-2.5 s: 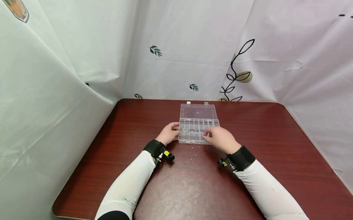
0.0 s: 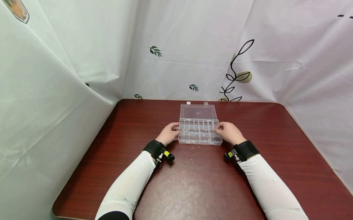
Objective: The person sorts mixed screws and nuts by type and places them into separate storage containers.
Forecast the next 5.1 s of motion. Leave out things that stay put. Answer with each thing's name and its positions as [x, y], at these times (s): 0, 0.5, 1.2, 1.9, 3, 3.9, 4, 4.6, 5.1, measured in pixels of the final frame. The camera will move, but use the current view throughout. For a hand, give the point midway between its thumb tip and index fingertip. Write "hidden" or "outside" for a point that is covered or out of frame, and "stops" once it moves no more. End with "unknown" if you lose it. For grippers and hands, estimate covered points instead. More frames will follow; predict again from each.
small silver screw: [192, 159] [192, 159] [192, 159] [192, 159] [192, 156] [216, 129] [216, 129] hidden hidden
right hand: [218, 132] [219, 132] [206, 139] [192, 163] [196, 157] [219, 132] [219, 132] [218, 131] [197, 142]

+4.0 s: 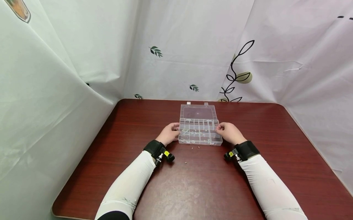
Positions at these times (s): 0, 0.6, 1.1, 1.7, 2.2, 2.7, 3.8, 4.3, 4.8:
small silver screw: [186, 163] [186, 163] [186, 163] [186, 163] [185, 162] [190, 150] [217, 129] [218, 129] hidden
right hand: [219, 132] [218, 131] [198, 142] [187, 165] [188, 166] [192, 153] [219, 132] stops

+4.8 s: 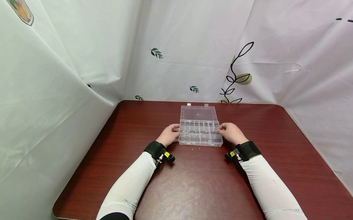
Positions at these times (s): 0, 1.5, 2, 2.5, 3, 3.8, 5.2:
small silver screw: [199, 149] [199, 148] [200, 148] [199, 148] [207, 133] [218, 129] hidden
right hand: [220, 133] [201, 150] [202, 151] [201, 151] [209, 136] [220, 131] [195, 145]

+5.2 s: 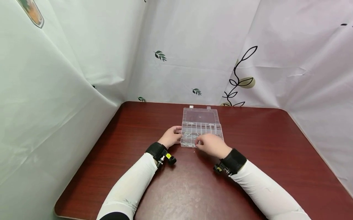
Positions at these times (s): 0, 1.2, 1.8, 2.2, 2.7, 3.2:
small silver screw: [194, 152] [192, 150] [208, 135] [218, 133] [219, 133] hidden
right hand: [197, 147] [195, 153] [210, 137] [220, 134] stops

